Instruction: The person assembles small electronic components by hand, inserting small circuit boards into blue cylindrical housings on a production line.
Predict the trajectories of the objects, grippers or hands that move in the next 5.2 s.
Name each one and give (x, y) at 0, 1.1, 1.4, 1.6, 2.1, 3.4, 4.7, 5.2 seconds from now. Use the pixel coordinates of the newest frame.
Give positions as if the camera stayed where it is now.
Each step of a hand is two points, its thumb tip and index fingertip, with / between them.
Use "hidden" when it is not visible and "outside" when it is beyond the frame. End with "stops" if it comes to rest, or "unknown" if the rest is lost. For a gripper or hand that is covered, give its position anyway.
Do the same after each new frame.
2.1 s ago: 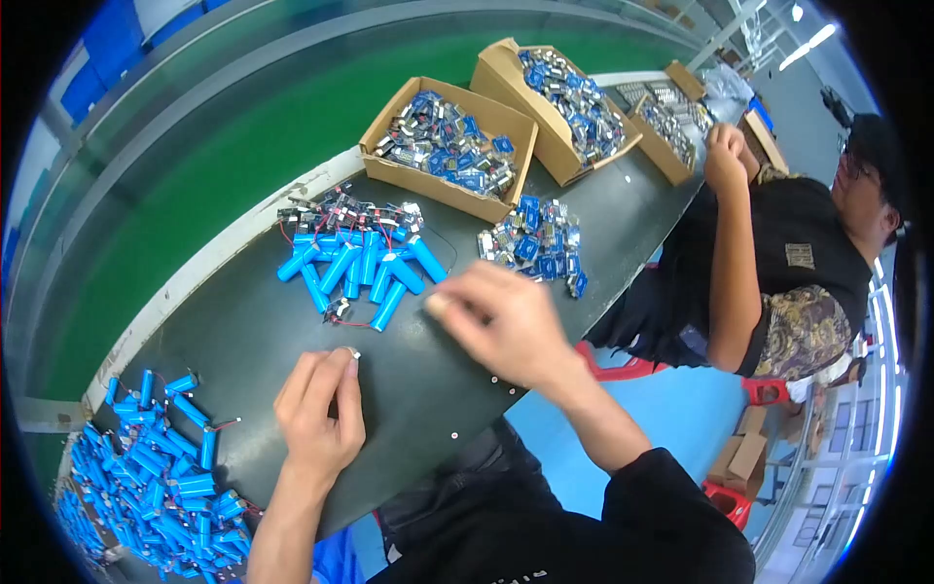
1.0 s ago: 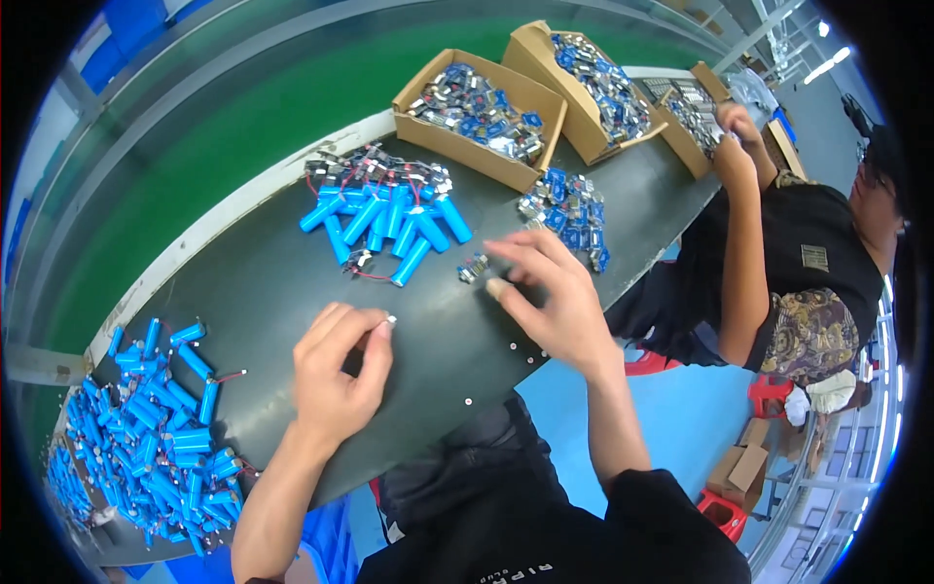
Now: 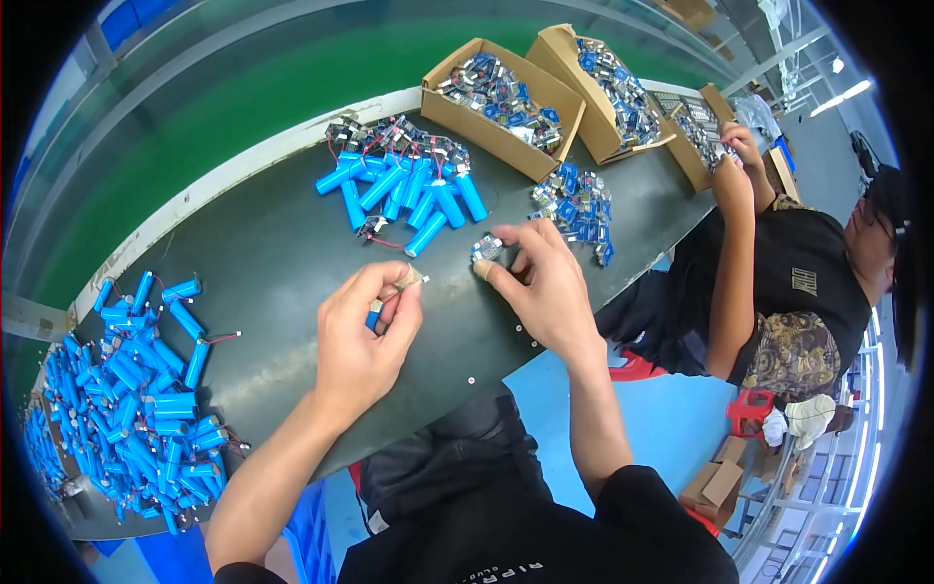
small blue USB circuit board: (486, 250) (410, 265) (409, 265) (410, 263) (414, 268) stops
right hand: (486, 266)/(498, 235) (417, 291)/(408, 247) (415, 291)/(405, 246) (416, 290)/(407, 247) (438, 288)/(435, 270) (421, 293)/(412, 263) (416, 302)/(410, 258) (420, 293)/(410, 259)

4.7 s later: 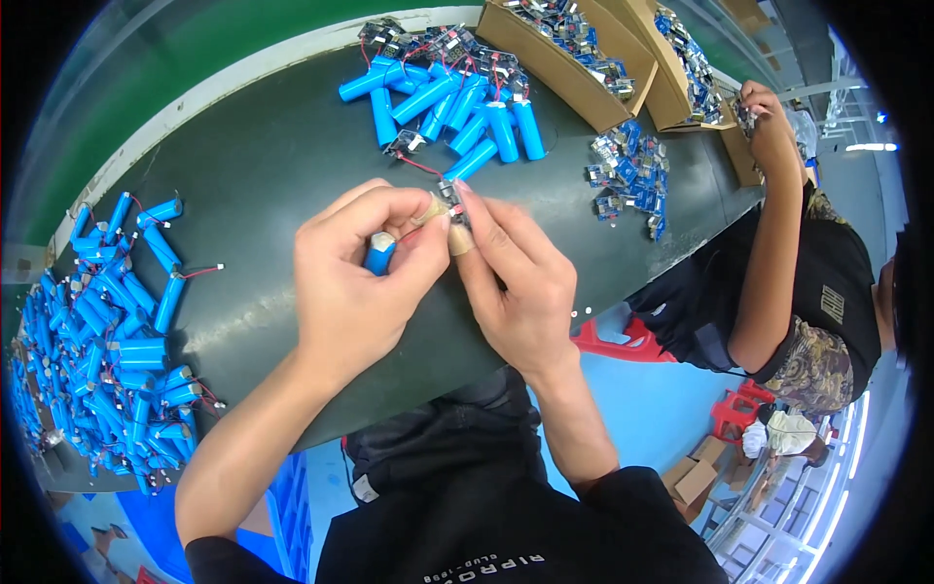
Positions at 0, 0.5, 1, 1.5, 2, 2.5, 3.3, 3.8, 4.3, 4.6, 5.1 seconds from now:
blue cylindrical battery with wire lead: (379, 254) (382, 251) (387, 256) (385, 258) (384, 259) (390, 261) stops
right hand: (452, 243)/(456, 187) (459, 233)/(454, 189) (470, 236)/(456, 181) (464, 236)/(455, 182) (465, 241)/(453, 185) (468, 239)/(458, 186) (470, 242)/(452, 188) (469, 234)/(461, 188) (467, 235)/(462, 191) stops

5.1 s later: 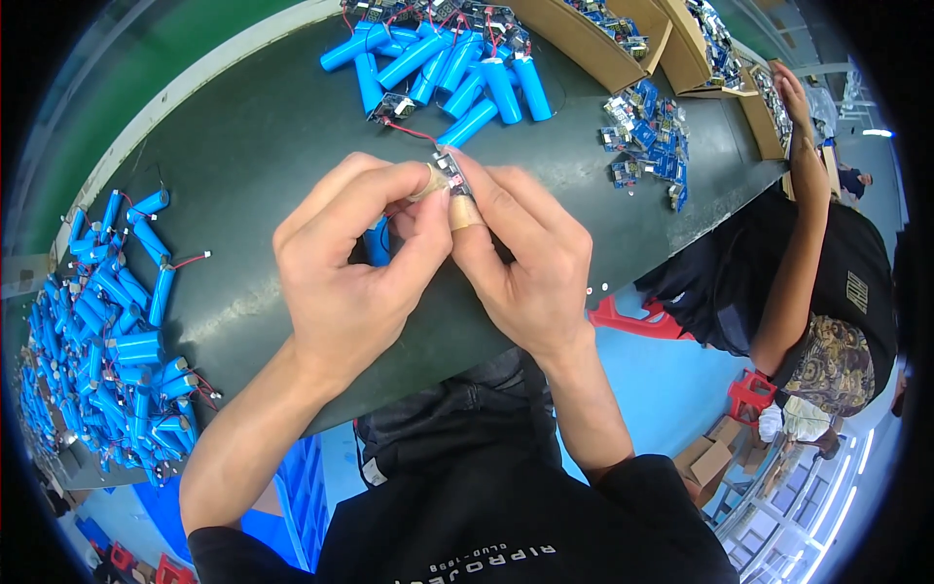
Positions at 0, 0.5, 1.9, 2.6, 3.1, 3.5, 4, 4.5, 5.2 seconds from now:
blue cylindrical battery with wire lead: (378, 241) (375, 241) (372, 242) (383, 243) (395, 239) (396, 239) (401, 238) (394, 239) (391, 239)

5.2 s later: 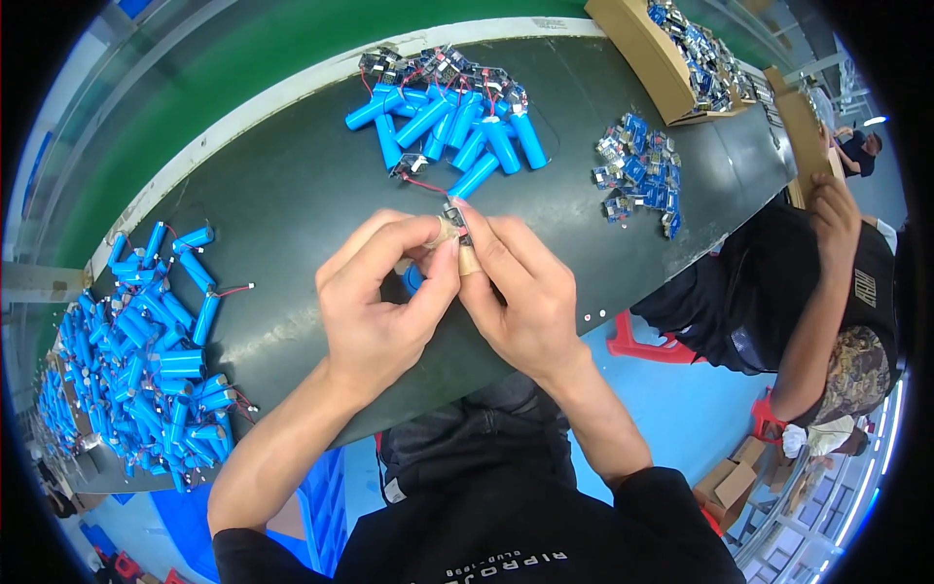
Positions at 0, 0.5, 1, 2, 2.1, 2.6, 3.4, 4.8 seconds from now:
blue cylindrical battery with wire lead: (412, 277) (420, 274) (455, 245) (528, 187) stops
blue cylindrical battery with wire lead: (197, 272) (197, 272) (197, 272) (197, 272) (204, 269) (403, 308) (470, 245) (441, 299)
left hand: (449, 249)/(439, 232) (448, 253)/(440, 231) (417, 217)/(409, 198) (184, 235)/(183, 223) (216, 247)/(202, 246) (380, 230)/(382, 257) (476, 257)/(478, 203) (489, 283)/(491, 273)
right hand: (463, 254)/(455, 207) (475, 249)/(465, 201) (548, 91)/(554, 51) (555, 236)/(548, 213) (554, 235)/(548, 213) (478, 292)/(489, 228) (540, 231)/(521, 221) (518, 290)/(515, 267)

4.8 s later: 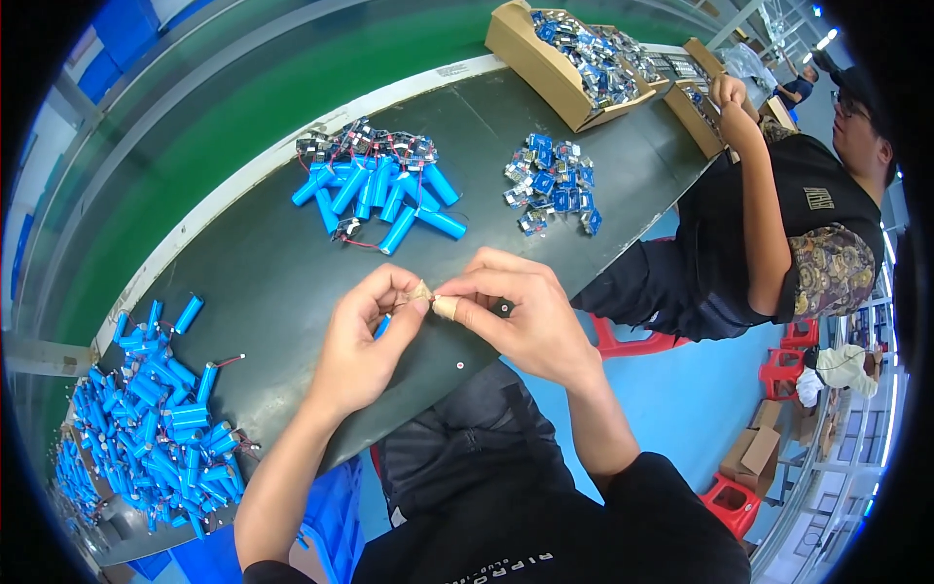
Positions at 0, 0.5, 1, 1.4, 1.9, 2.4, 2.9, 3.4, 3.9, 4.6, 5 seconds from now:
blue cylindrical battery with wire lead: (382, 327) (401, 343) (361, 311) (363, 310) (365, 316) (385, 312) (371, 319) (352, 311) (351, 307) (330, 300) (335, 303)
small blue USB circuit board: (533, 222) (531, 222) (529, 222) (533, 222) (444, 255) (443, 252) (443, 252) (450, 252) (446, 254) (401, 264) (438, 254)
left hand: (426, 309)/(427, 301) (409, 289)/(410, 286) (397, 287)/(399, 285) (398, 287)/(398, 286) (408, 287)/(407, 284) (422, 298)/(415, 284) (424, 302)/(422, 291) (399, 283)/(395, 273) (396, 279)/(392, 272) (372, 263)/(371, 260) (375, 263)/(374, 260)
right hand: (450, 309)/(444, 292) (522, 248)/(516, 233) (550, 209)/(549, 190) (554, 210)/(544, 203) (468, 264)/(464, 256) (443, 283)/(438, 280) (441, 297)/(432, 282) (475, 265)/(476, 239) (448, 271)/(460, 245) (411, 280)/(420, 245) (451, 249)/(436, 232)

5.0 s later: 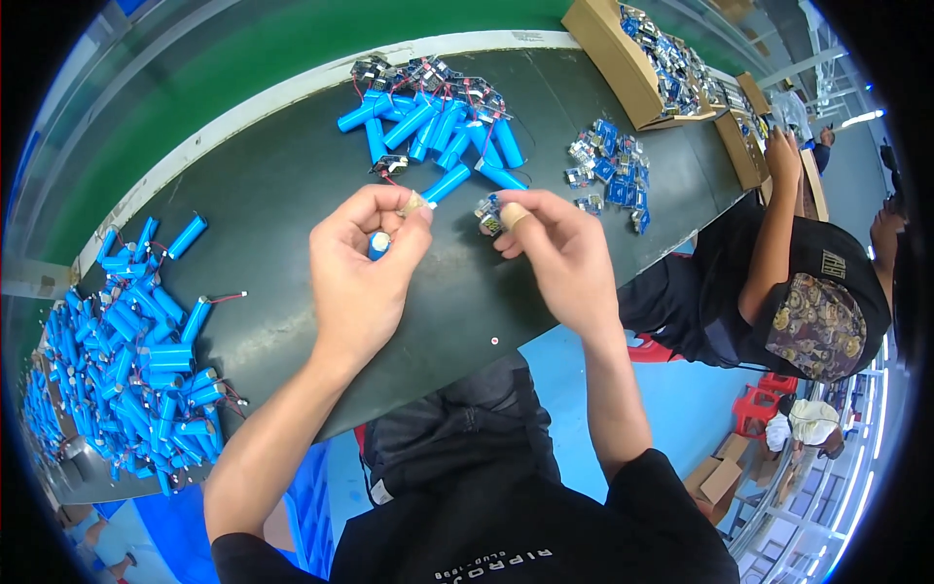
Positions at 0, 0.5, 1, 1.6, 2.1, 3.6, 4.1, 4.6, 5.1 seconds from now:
blue cylindrical battery with wire lead: (378, 247) (402, 252) (392, 251) (394, 249) (389, 256) (393, 261) (392, 258) (388, 260) (404, 264)
small blue USB circuit board: (490, 216) (469, 204) (471, 199) (460, 209) (446, 212) (448, 225) (449, 224) (442, 227) (457, 226)
left hand: (424, 211)/(422, 208) (458, 237)/(456, 237) (449, 225)/(448, 223) (445, 226)/(447, 220) (440, 230)/(440, 224) (436, 243)/(431, 226) (433, 241)/(432, 224) (432, 242)/(427, 224) (440, 247)/(435, 223)
right hand: (507, 214)/(491, 192) (493, 212)/(469, 190) (478, 220)/(468, 182) (461, 238)/(456, 194) (452, 239)/(449, 198) (457, 251)/(451, 204) (459, 252)/(453, 204) (454, 258)/(446, 207) (464, 247)/(463, 203)

